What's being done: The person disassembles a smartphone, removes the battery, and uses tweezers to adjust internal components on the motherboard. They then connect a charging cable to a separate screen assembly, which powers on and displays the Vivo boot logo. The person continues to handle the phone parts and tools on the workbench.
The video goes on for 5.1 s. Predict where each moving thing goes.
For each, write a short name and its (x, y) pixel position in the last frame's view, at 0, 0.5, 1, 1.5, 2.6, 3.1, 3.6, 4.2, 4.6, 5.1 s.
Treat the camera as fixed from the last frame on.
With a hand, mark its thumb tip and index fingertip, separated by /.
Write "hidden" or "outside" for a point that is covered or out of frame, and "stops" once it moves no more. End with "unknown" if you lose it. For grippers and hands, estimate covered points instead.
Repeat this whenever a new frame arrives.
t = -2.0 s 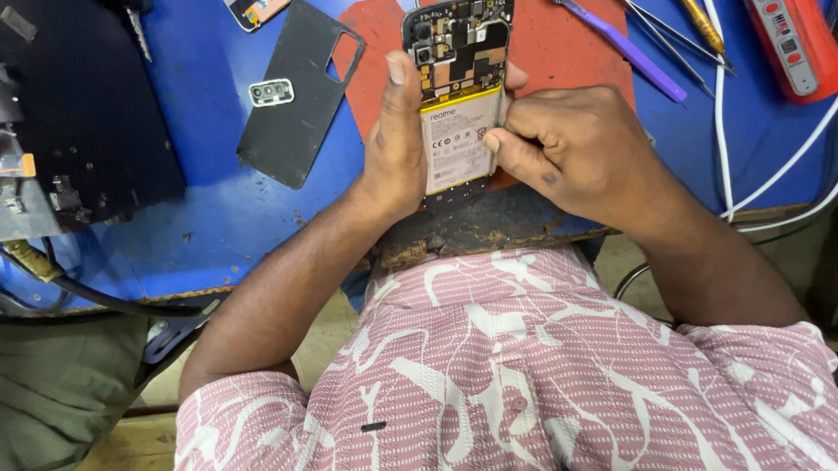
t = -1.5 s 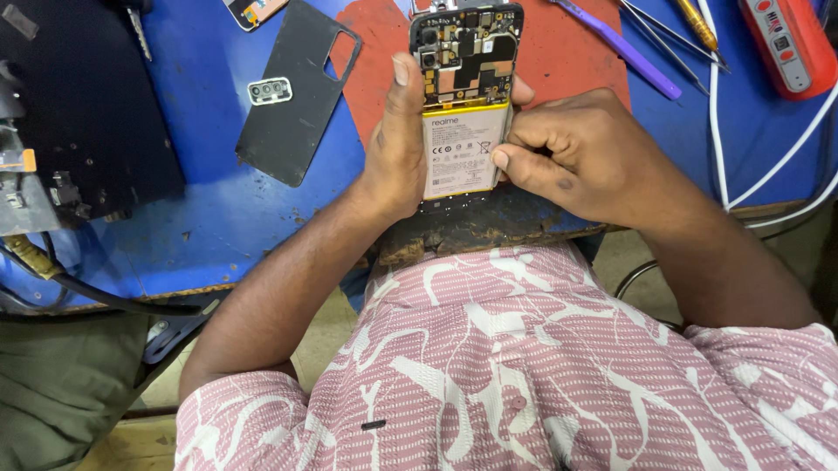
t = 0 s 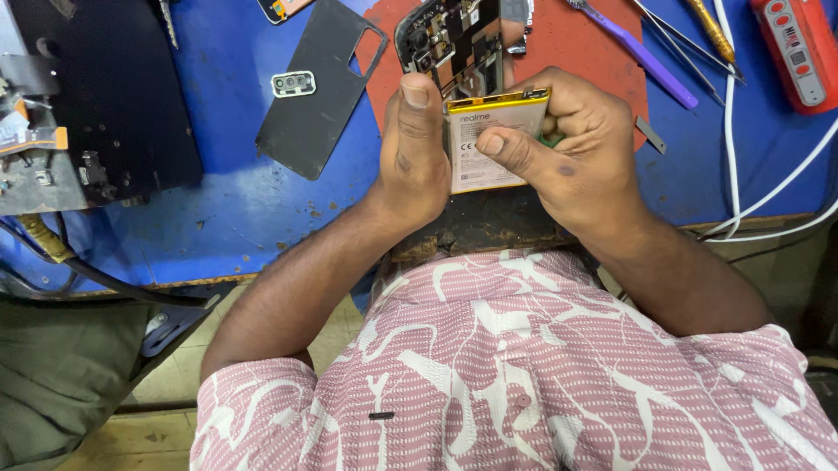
opened smartphone chassis: (456, 68) (409, 77) (405, 56) (402, 53) (433, 60) (409, 60) (403, 58) (415, 46) (432, 54) (430, 58)
phone battery with yellow edge: (495, 141) (629, 69) hidden hidden hidden hidden hidden hidden hidden hidden
clear plastic film: hidden (418, 103) (413, 75) (408, 69) (437, 106) (440, 76) (457, 85) (442, 86) (432, 87) (433, 85)
left hand: (407, 97)/(478, 62) (299, 33)/(451, 26) (308, 14)/(442, 24) (306, 3)/(434, 7) (396, 68)/(441, 34) (323, 46)/(434, 23) (311, 39)/(429, 16) (434, 67)/(454, 24) (383, 81)/(460, 24) (389, 54)/(457, 22)
right hand: (489, 140)/(496, 118) (636, 62)/(651, 37) (553, 37)/outside (454, 67)/(458, 19) (435, 92)/(444, 88) (466, 77)/(474, 86) (501, 88)/(508, 97) (426, 138)/(464, 108) (431, 97)/(458, 88) (442, 99)/(464, 106)

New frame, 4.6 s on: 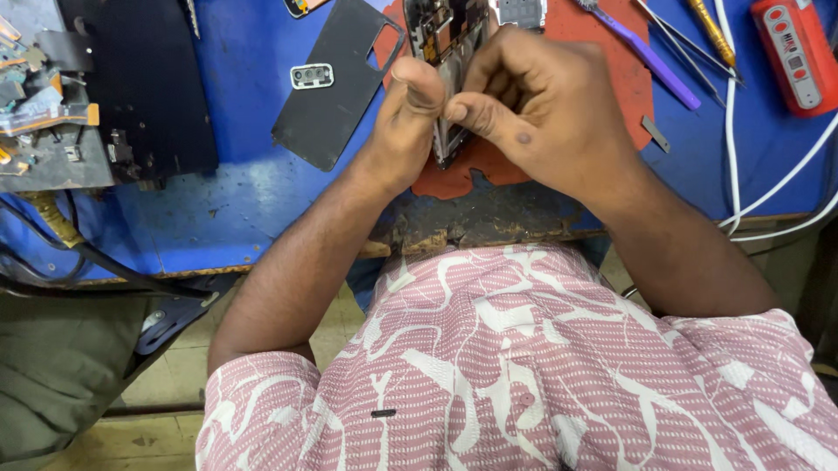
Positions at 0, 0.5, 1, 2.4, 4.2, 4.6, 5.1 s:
opened smartphone chassis: (452, 63) (449, 67) (447, 62) (428, 69) (428, 54) (445, 74) (461, 82)
clear plastic film: (452, 94) (452, 92) (447, 91) (490, 140) hidden hidden hidden
left hand: (406, 87)/(477, 34) (412, 61)/(475, 33) (408, 60)/(474, 47) (440, 27)/(474, 31) outside (393, 9)/(477, 26) (394, 22)/(489, 39)
right hand: (452, 103)/(477, 96) (461, 106)/(481, 113) (454, 93)/(473, 91) (506, 179)/(516, 188) outside (618, 34)/(618, 43) (613, 41)/(611, 47)

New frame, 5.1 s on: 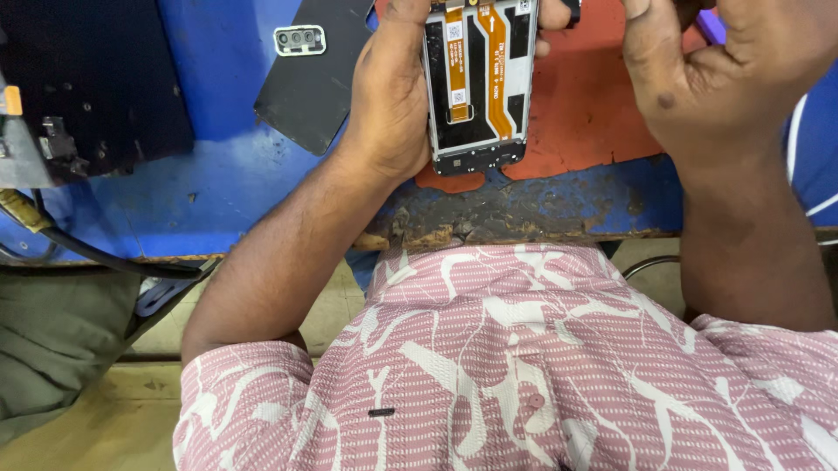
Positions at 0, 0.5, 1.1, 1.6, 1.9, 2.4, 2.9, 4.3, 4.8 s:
opened smartphone chassis: (479, 55) (481, 54) (524, 78) (536, 87) (528, 80) (536, 78) (536, 82) (505, 60) (505, 62)
left hand: outside/(516, 1) outside/(501, 3) (474, 27)/(546, 16) (506, 56)/(546, 80) (484, 22)/(565, 36) (477, 19)/(568, 46) (461, 18)/(568, 52) (521, 90)/(545, 33) (520, 100)/(549, 50)
right hand: (667, 9)/(663, 17) (652, 14)/(647, 13) (568, 53)/(559, 53) (558, 77)/(574, 65) (538, 81)/(556, 81) (530, 101)/(561, 115) (513, 122)/(551, 149) (552, 113)/(597, 72) (561, 101)/(605, 57)

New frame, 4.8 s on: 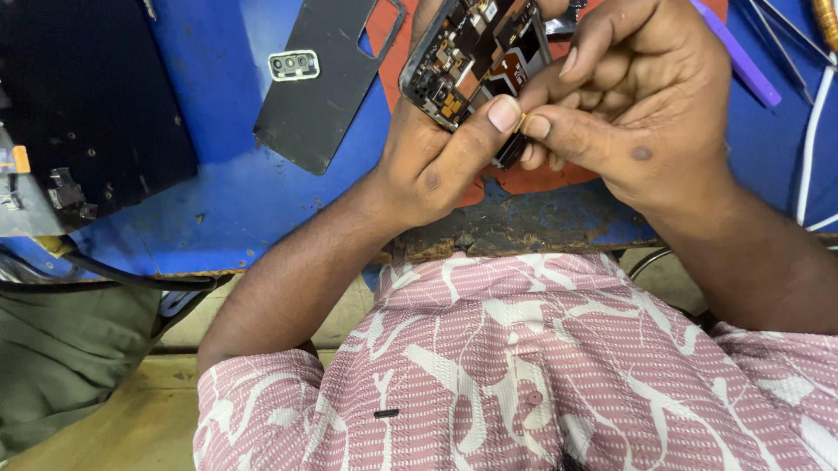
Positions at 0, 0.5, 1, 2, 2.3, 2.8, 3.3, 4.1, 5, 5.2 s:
opened smartphone chassis: (482, 68) (486, 69) (485, 105) (522, 111) (521, 110) (511, 98) (497, 90) (498, 137) (545, 126) (547, 125)
purple toothbrush: (733, 52) (733, 52) (733, 52) (571, 97) (570, 93) (612, 89) hidden hidden hidden hidden
metal tweezers: (790, 39) (790, 39) (790, 39) (790, 39) (790, 39) (790, 39) (757, 75) (717, 120) (574, 240) (581, 237)
left hand: (498, 107)/(528, 52) (497, 104)/(518, 39) (478, 118)/(512, 19) (522, 121)/(531, 19) (521, 124)/(529, 15) (511, 123)/(519, 7) (456, 72)/(498, 17) (470, 184)/(431, 105) (475, 200)/(471, 115) (476, 200)/(473, 113)
right hand: (540, 106)/(582, 59) (535, 111)/(576, 69) (778, 22)/(780, 11) (600, 114)/(614, 104) (600, 108)/(609, 102) (638, 118)/(651, 96) (805, 59)/(800, 59) (687, 135)/(708, 118) (525, 208)/(549, 196) (524, 208)/(544, 194)

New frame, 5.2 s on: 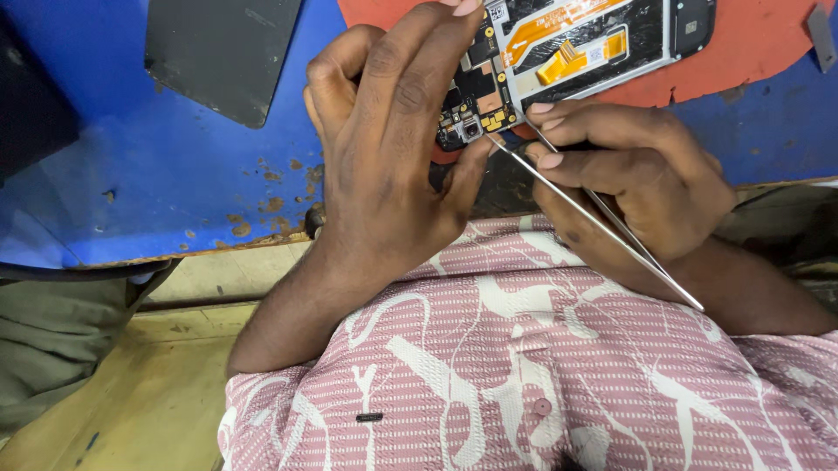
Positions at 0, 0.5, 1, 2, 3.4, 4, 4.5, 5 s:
opened smartphone chassis: (560, 55) (564, 56) (567, 58) (569, 59) (572, 58) (572, 60) (560, 52) (528, 65)
metal tweezers: (602, 220) (605, 214) (611, 213) (608, 211) (586, 219) (584, 220) (641, 222) outside
left hand: (469, 159)/(456, 41) (471, 161)/(456, 44) (478, 162)/(460, 42) (476, 164)/(460, 43) (483, 161)/(465, 38) (495, 147)/(471, 39) (492, 156)/(458, 37) (464, 147)/(439, 14)
right hand: (527, 170)/(553, 153) (528, 162)/(553, 147) (527, 156)/(552, 146) (527, 156)/(558, 140) (520, 164)/(544, 156) (518, 156)/(544, 158) (574, 167)/(590, 152) outside

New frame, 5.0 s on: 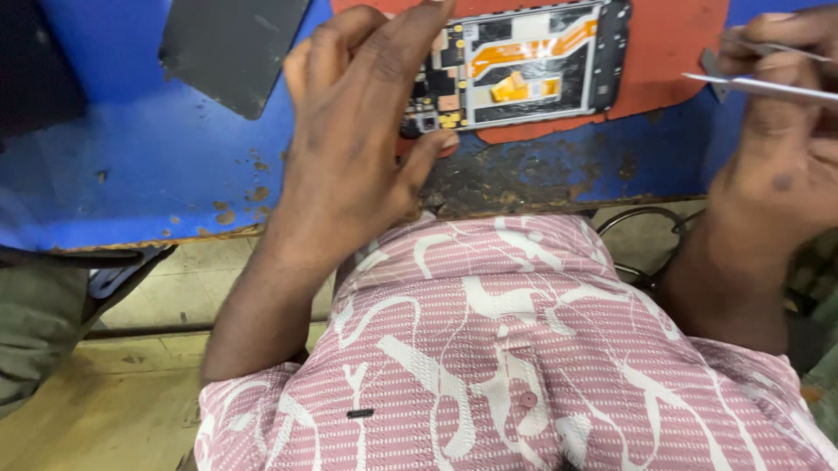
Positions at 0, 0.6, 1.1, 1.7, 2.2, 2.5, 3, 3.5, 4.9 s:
opened smartphone chassis: (504, 72) (491, 68) (484, 62) (486, 62) (493, 157) (479, 189) (463, 214) (461, 211) (472, 224)
metal tweezers: (775, 79) (814, 49) outside (773, 4) (714, 59) (717, 75) (763, 304) (715, 348) (710, 343)
left hand: (448, 148)/(429, 23) (445, 146)/(417, 20) (444, 143)/(411, 19) (465, 152)/(441, 30) (432, 230)/(469, 89) (487, 266)/(493, 102) (491, 220)/(537, 163) (500, 232)/(539, 165) (491, 221)/(543, 174)
right hand: (767, 63)/(755, 51) (769, 53)/(768, 51) (808, 44)/(804, 29) (802, 37)/(811, 20) (599, 141)/(593, 85) (548, 162)/(542, 129) (638, 285)/(674, 256) (544, 287)/(580, 274) (547, 286)/(583, 286)

